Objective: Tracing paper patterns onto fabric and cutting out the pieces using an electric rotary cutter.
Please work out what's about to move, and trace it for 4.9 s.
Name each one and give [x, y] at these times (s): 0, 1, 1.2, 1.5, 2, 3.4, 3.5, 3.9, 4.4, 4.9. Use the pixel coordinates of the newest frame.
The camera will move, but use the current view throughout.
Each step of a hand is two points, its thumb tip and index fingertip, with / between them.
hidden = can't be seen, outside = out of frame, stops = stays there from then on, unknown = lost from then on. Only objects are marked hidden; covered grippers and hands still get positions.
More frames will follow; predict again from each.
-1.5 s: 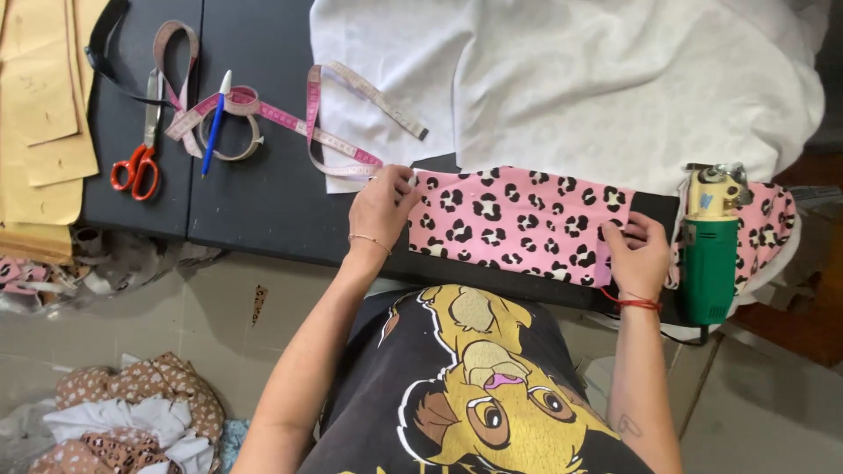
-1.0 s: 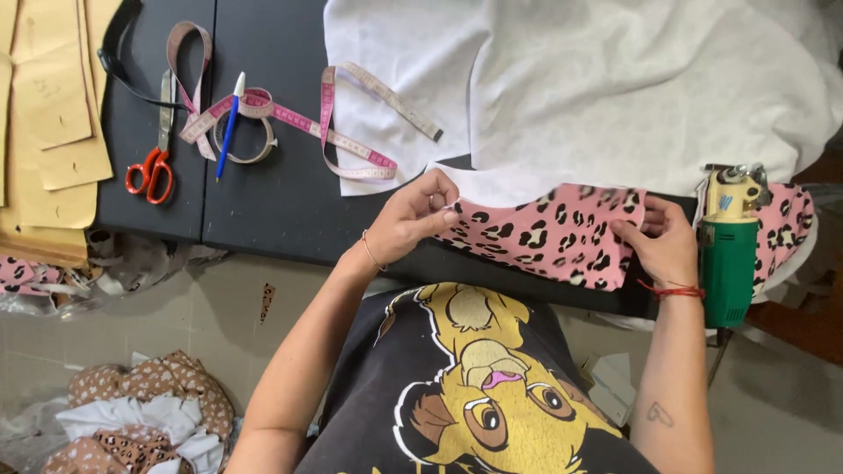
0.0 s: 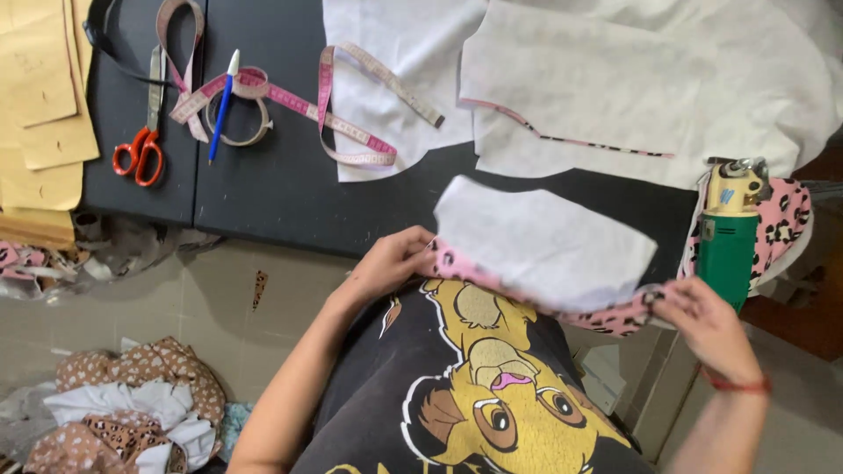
pink leopard-print cut fabric piece: [547, 257] [554, 255] [553, 251] [527, 236] [494, 220] stops
green electric rotary cutter: [728, 237] [728, 237] [728, 237] [722, 233] [463, 348] [380, 272] [391, 269] [421, 257] [424, 228] [402, 240]
small pink fabric scrap: hidden hidden hidden hidden hidden hidden hidden hidden [398, 219] [347, 229]
left hand: [435, 253]/[436, 250] [469, 197]/[457, 183] [472, 198]/[461, 189] [444, 174]/[437, 155] [386, 235]/[408, 226] [377, 229]/[390, 222] [376, 229]/[389, 222] [379, 233]/[389, 226] [382, 236]/[393, 229] [336, 255]/[345, 249]
right hand: [655, 304]/[655, 296] [671, 272]/[688, 272] [717, 250]/[762, 250] [693, 239]/[734, 239] [455, 348]/[460, 337] [381, 274]/[408, 277] [388, 275]/[418, 274] [418, 269]/[447, 257] [431, 247]/[458, 229] [427, 255]/[446, 231]

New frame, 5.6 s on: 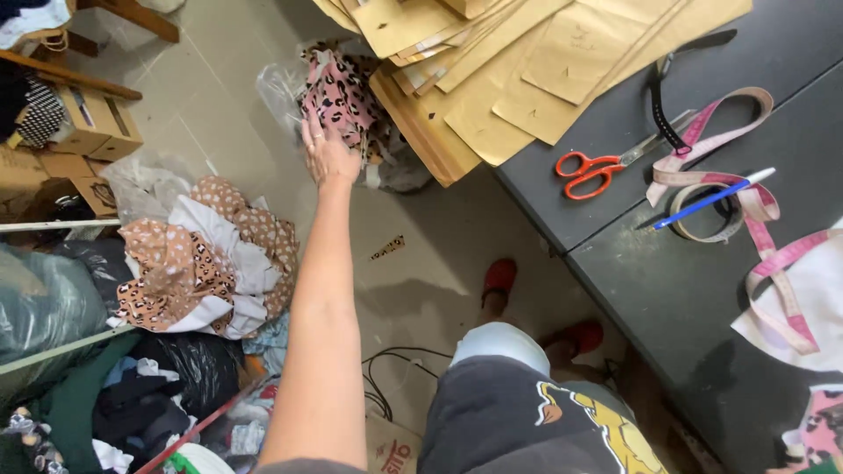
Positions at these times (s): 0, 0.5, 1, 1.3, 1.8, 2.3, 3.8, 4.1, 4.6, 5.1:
pink leopard-print cut fabric piece: [822, 428] [822, 428] [822, 428] [822, 428] [822, 428] hidden [719, 305] [652, 273] [654, 289] [654, 289]
blue pen with white cap: [711, 200] [711, 200] [711, 200] [711, 200] [711, 200] [711, 200] [711, 200] [687, 191] outside outside
roll of masking tape: [705, 212] [705, 212] [705, 212] [705, 212] [705, 212] [705, 212] [705, 212] [705, 212] [705, 212] [686, 200]
left hand: [352, 150]/[332, 124] [606, 285]/[624, 286] outside outside outside outside/[802, 422] [674, 308]/[737, 290] [622, 340]/[662, 318] [601, 198]/[596, 186] [681, 206]/[674, 206]

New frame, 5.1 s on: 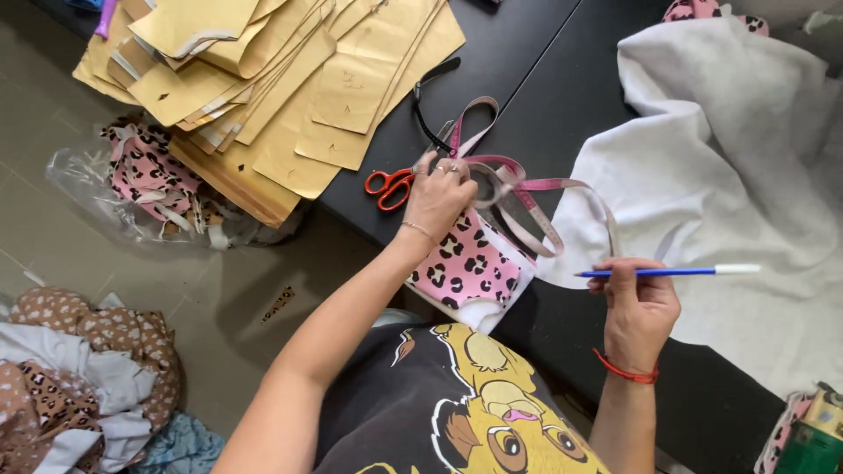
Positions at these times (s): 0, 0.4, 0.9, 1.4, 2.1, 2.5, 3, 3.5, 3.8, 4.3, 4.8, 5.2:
pink leopard-print cut fabric piece: [470, 270] [470, 270] [470, 270] [470, 270] [470, 270] [470, 270] [470, 270] [470, 270] [460, 257] [478, 277] outside outside
blue pen with white cap: [665, 273] [597, 316] [640, 313] [638, 309] [649, 311] [556, 351] [550, 336] [496, 287] [474, 268] [550, 284] [614, 290] [602, 264]
roll of masking tape: [482, 184] [502, 286] [514, 310] [519, 317] [522, 314] [494, 284] [477, 284] [375, 196] [374, 205] stops
left hand: [473, 190]/[468, 191] [484, 307]/[492, 305] [506, 325]/[503, 328] [518, 328]/[516, 334] [519, 330]/[517, 333] [508, 300]/[498, 310] [497, 284]/[496, 280] [398, 221]/[404, 195] [429, 238]/[433, 222] [458, 259]/[449, 248] outside [528, 76]/[529, 60]
right hand: [622, 259]/[622, 259] [521, 289]/[524, 266] [538, 293]/[563, 310] [542, 285]/[549, 316] [561, 282]/[560, 312] [516, 289]/[516, 287] [517, 280]/[515, 288] [485, 275]/[492, 270] [484, 262]/[497, 243] [522, 271]/[541, 277] [585, 267]/[590, 280] [565, 277]/[565, 281]

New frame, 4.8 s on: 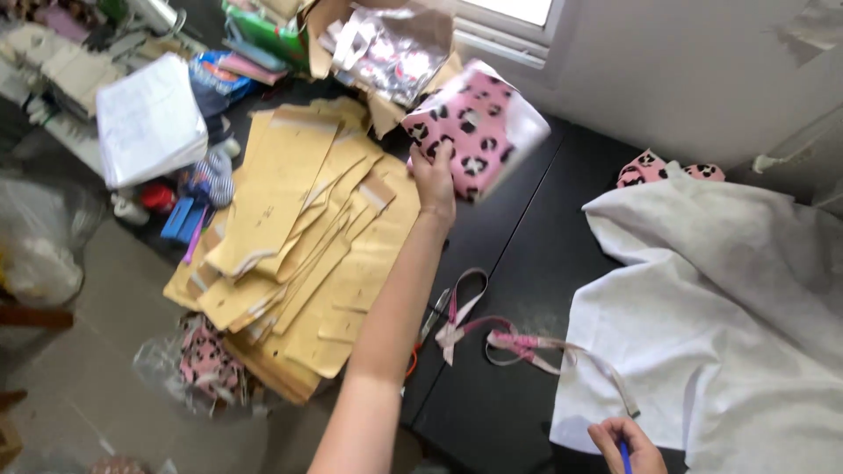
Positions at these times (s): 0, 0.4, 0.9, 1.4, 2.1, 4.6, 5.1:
pink leopard-print cut fabric piece: [474, 129] [461, 157] [461, 157] [461, 157] [461, 157] hidden hidden
blue pen with white cap: [624, 456] [616, 420] [500, 386] [463, 374] stops
pink and white measuring tape: [516, 342] [516, 342] [493, 283] [403, 250] stops
large white-backed pink leopard fabric: [711, 323] [711, 323] [711, 323] [711, 323] [783, 362] [803, 451] [792, 455]
left hand: [448, 145]/[433, 136] [493, 258]/[491, 246] [462, 272]/[462, 264] [504, 317]/[511, 284] [589, 421]/[565, 381] [536, 458]/[537, 425] [557, 447]/[541, 406]
right hand: [593, 427]/[601, 441] [582, 434]/[584, 439] [499, 426]/[508, 400] outside outside outside outside

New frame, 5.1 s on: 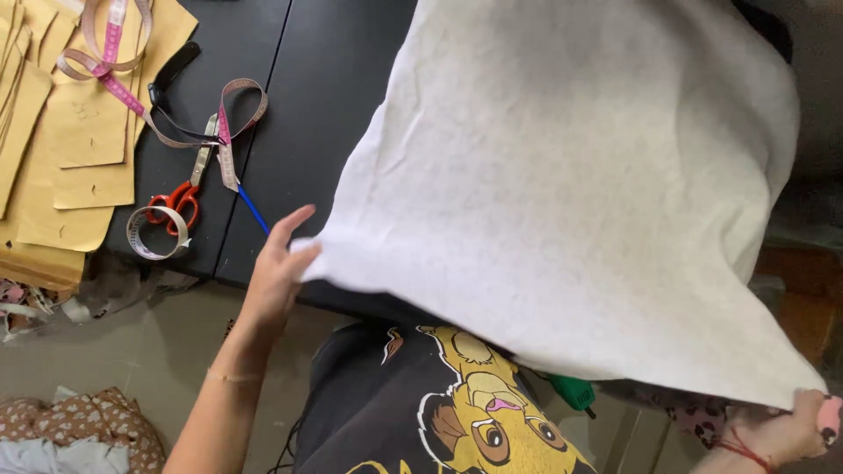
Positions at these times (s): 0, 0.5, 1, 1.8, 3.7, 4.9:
large white-backed pink leopard fabric: [573, 204] [583, 134] [585, 102] [568, 113] [597, 141] [562, 163]
left hand: [320, 244]/[313, 211] [401, 36]/[406, 39] outside [358, 150]/[344, 162] [319, 172]/[332, 162] outside
right hand: [797, 381]/[812, 384] [790, 259]/[796, 261] [786, 177]/[770, 176] [712, 265]/[702, 260] [801, 321]/[811, 295] [698, 121]/[699, 119]

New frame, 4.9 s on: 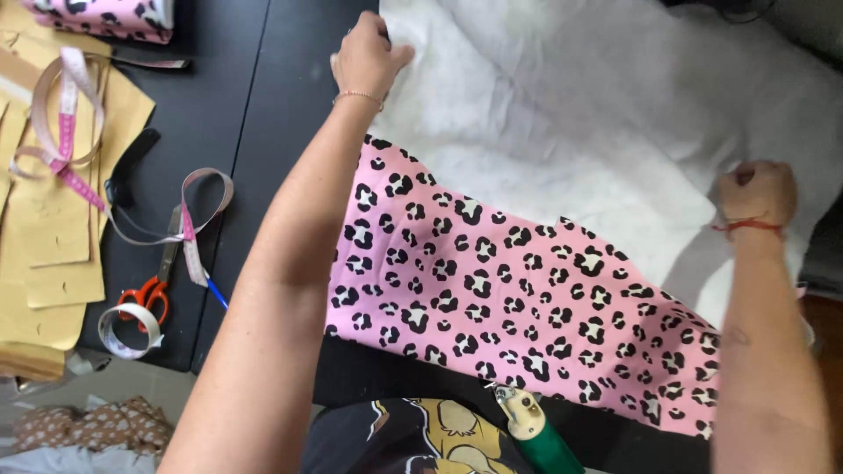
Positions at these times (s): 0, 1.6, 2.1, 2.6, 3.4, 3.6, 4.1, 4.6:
large white-backed pink leopard fabric: [566, 217] [572, 231] [561, 196] [553, 194] [547, 236] [537, 258] [549, 189] [555, 173]
left hand: [402, 53]/[386, 42] [333, 198]/[327, 208] [367, 79]/[374, 85] [310, 262]/[308, 254] [313, 317]/[318, 317] [307, 355]/[305, 360] [341, 206]/[318, 221] [347, 181]/[321, 153]
right hand: [730, 179]/[733, 175] outside [789, 254]/[793, 245] [675, 365]/[649, 383] [737, 433]/[771, 440] outside [729, 291]/[741, 293] [688, 270]/[728, 273]

